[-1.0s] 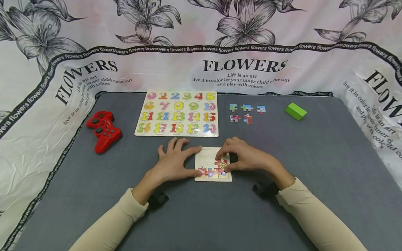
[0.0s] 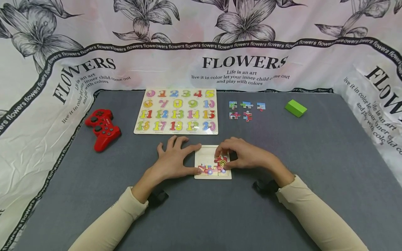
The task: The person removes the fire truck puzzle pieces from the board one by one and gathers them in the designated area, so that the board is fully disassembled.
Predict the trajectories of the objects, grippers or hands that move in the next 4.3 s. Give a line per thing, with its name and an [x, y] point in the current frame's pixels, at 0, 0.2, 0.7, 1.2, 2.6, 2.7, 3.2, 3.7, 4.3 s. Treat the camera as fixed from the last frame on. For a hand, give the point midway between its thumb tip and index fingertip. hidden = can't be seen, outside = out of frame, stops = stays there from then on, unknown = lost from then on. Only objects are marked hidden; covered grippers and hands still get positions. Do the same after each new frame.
red jigsaw piece with yellow hose reel: [222, 162] [222, 161] [222, 161] [231, 144] [261, 117] stops
right hand: [223, 163] [223, 163] [222, 161] [232, 145] [262, 117] [262, 117] [262, 118] [257, 114] [232, 131]

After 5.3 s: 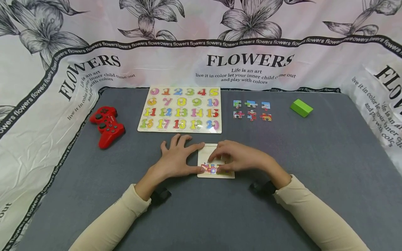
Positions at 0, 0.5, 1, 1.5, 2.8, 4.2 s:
jigsaw piece with red and white truck front: [205, 169] [205, 169] [206, 168] [206, 168] [206, 167] [217, 149]
right hand: [216, 167] [212, 165] [212, 166] [212, 165] [209, 168] [220, 149]

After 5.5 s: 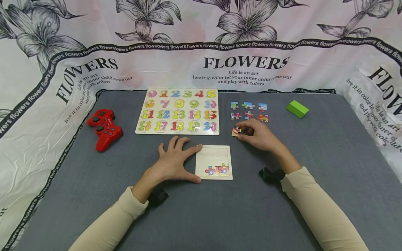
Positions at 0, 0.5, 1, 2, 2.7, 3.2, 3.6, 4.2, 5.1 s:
right hand: [240, 131] [239, 130] [241, 130] [241, 129] [241, 128] [239, 128] [226, 140] [217, 159] [216, 168]

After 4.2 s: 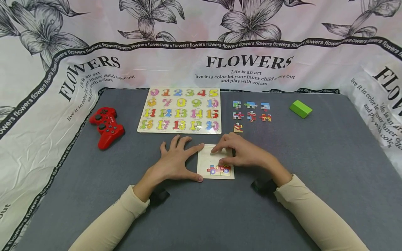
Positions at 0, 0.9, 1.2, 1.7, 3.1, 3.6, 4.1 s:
right hand: [219, 158] [218, 167] [217, 167] [218, 167] [218, 169] stops

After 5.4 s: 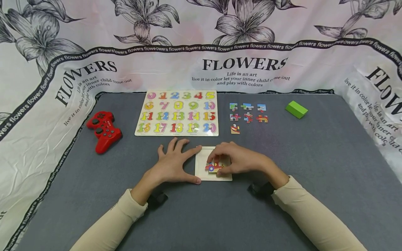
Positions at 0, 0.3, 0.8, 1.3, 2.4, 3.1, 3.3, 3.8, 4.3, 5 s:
red jigsaw piece with blue wheel and side tab: [213, 168] [221, 154] [235, 139] [247, 131] [249, 131] stops
right hand: [216, 169] [224, 156] [238, 140] [249, 132] [251, 131] [250, 130] [250, 130] [250, 131] [250, 130] [243, 131]

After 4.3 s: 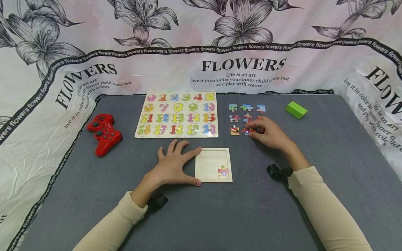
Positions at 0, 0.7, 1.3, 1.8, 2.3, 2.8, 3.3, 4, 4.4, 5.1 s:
right hand: [249, 131] [243, 132] [225, 156] [223, 167] [223, 170] stops

